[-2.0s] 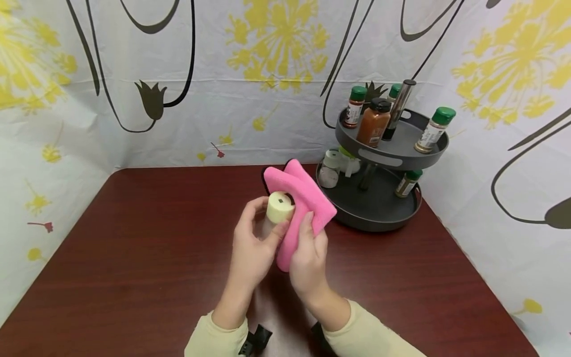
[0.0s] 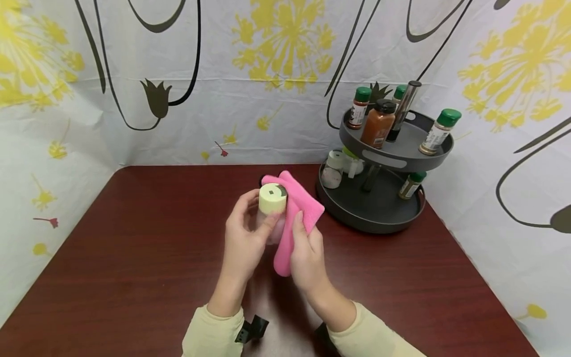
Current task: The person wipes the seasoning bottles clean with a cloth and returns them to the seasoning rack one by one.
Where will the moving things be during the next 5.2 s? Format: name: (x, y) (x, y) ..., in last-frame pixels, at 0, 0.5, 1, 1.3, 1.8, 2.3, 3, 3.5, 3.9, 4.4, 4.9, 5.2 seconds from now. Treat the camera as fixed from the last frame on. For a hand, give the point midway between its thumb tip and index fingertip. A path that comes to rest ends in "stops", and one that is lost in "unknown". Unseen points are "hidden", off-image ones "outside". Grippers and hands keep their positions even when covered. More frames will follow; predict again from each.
white seasoning bottle with pale yellow cap: (272, 211) (275, 214) (277, 216) (273, 211) (279, 221) (272, 214) (279, 217) (280, 216) (279, 217) (275, 210) (287, 219) (281, 216)
pink cleaning cloth: (294, 213) (295, 224) (303, 199) (296, 216) (306, 196) (294, 217) (303, 203) (299, 216) (303, 203) (293, 236) (308, 199) (301, 214)
left hand: (277, 202) (280, 203) (287, 207) (279, 202) (288, 211) (280, 204) (289, 208) (287, 206) (288, 208) (281, 203) (288, 207) (281, 205)
right hand: (296, 211) (297, 204) (304, 203) (296, 213) (313, 196) (296, 215) (306, 209) (303, 200) (306, 207) (296, 216) (313, 197) (301, 216)

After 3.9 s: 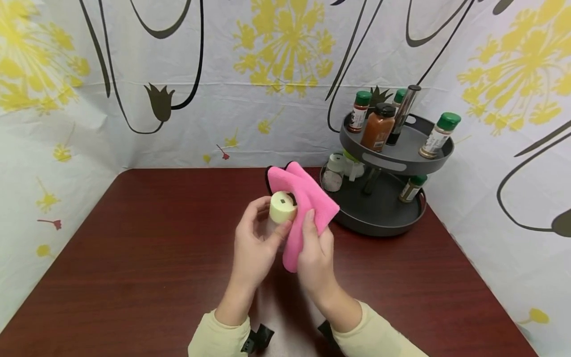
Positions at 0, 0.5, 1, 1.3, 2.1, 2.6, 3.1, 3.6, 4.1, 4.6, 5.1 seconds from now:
white seasoning bottle with pale yellow cap: (279, 219) (276, 212) (287, 221) (281, 218) (283, 218) (285, 220) (281, 219) (287, 221) (280, 219) (285, 220) (278, 206)
pink cleaning cloth: (303, 205) (294, 238) (308, 201) (301, 216) (307, 209) (306, 219) (301, 218) (312, 203) (298, 235) (310, 201) (296, 224)
left hand: (288, 210) (282, 205) (289, 210) (281, 207) (289, 210) (291, 212) (286, 211) (294, 214) (285, 211) (290, 212) (280, 196)
right hand: (306, 209) (297, 218) (312, 199) (301, 218) (308, 211) (311, 201) (304, 213) (318, 196) (303, 216) (315, 195) (300, 207)

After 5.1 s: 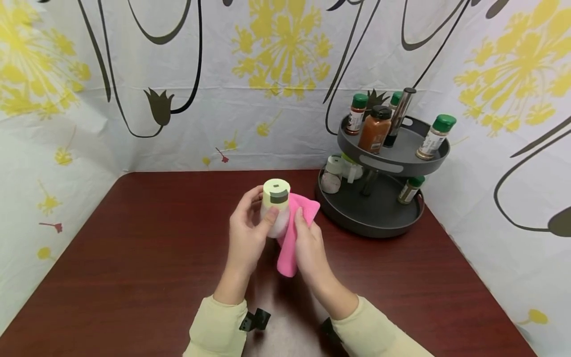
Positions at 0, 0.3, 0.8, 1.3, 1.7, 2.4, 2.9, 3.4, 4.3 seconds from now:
pink cleaning cloth: (294, 225) (302, 200) (290, 222) (299, 191) (291, 217) (302, 199) (303, 206) (292, 223) (297, 207)
left hand: (278, 198) (283, 196) (276, 192) (284, 194) (270, 189) (288, 199) (287, 202) (276, 195) (281, 197)
right hand: (298, 208) (307, 185) (295, 211) (300, 189) (291, 211) (299, 195) (307, 194) (295, 208) (293, 200)

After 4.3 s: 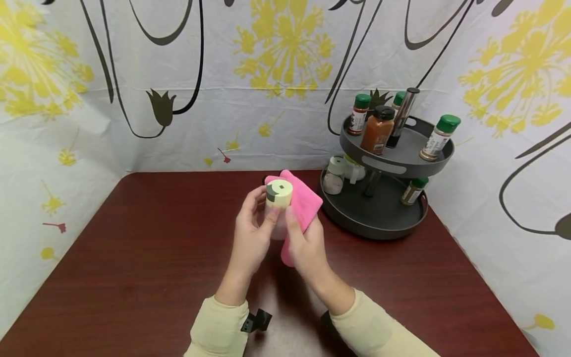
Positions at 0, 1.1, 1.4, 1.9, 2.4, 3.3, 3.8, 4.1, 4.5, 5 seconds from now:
white seasoning bottle with pale yellow cap: (278, 207) (277, 211) (275, 210) (277, 212) (279, 215) (274, 211) (277, 215) (270, 210) (275, 212) (269, 215)
pink cleaning cloth: (298, 208) (299, 204) (300, 213) (297, 214) (300, 203) (294, 222) (299, 201) (288, 228) (296, 198) (291, 220)
right hand: (294, 202) (299, 209) (299, 207) (297, 216) (302, 204) (294, 214) (299, 203) (289, 216) (294, 201) (292, 208)

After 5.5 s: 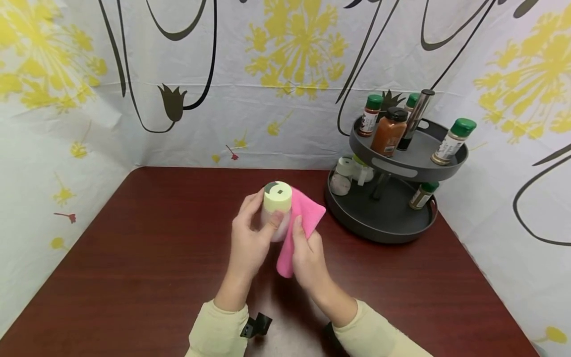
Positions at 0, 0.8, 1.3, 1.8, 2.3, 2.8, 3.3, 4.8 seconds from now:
white seasoning bottle with pale yellow cap: (277, 210) (278, 213) (280, 218) (284, 220) (277, 211) (277, 208) (261, 205) (254, 195)
pink cleaning cloth: (297, 221) (298, 229) (303, 209) (309, 201) (297, 228) (301, 208) (306, 227) (298, 222)
left hand: (283, 200) (283, 203) (289, 208) (290, 210) (283, 201) (285, 200) (269, 197) (261, 191)
right hand: (296, 217) (298, 215) (302, 212) (311, 198) (299, 215) (298, 218) (321, 209) (312, 204)

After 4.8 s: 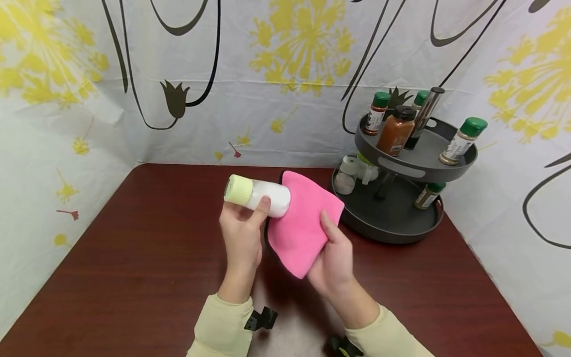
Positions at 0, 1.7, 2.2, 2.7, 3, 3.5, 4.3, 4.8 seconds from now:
white seasoning bottle with pale yellow cap: (258, 195) (253, 190) (258, 193) (251, 204) (240, 201) (274, 188) (362, 190) (360, 197)
pink cleaning cloth: (302, 223) (302, 232) (304, 214) (313, 228) (330, 232) (337, 260) (354, 282) (356, 279)
left hand: (265, 191) (259, 181) (264, 186) (258, 200) (250, 197) (285, 184) (370, 186) (368, 189)
right hand: (317, 204) (317, 221) (310, 220) (346, 204) (354, 208) (352, 235) (364, 258) (367, 255)

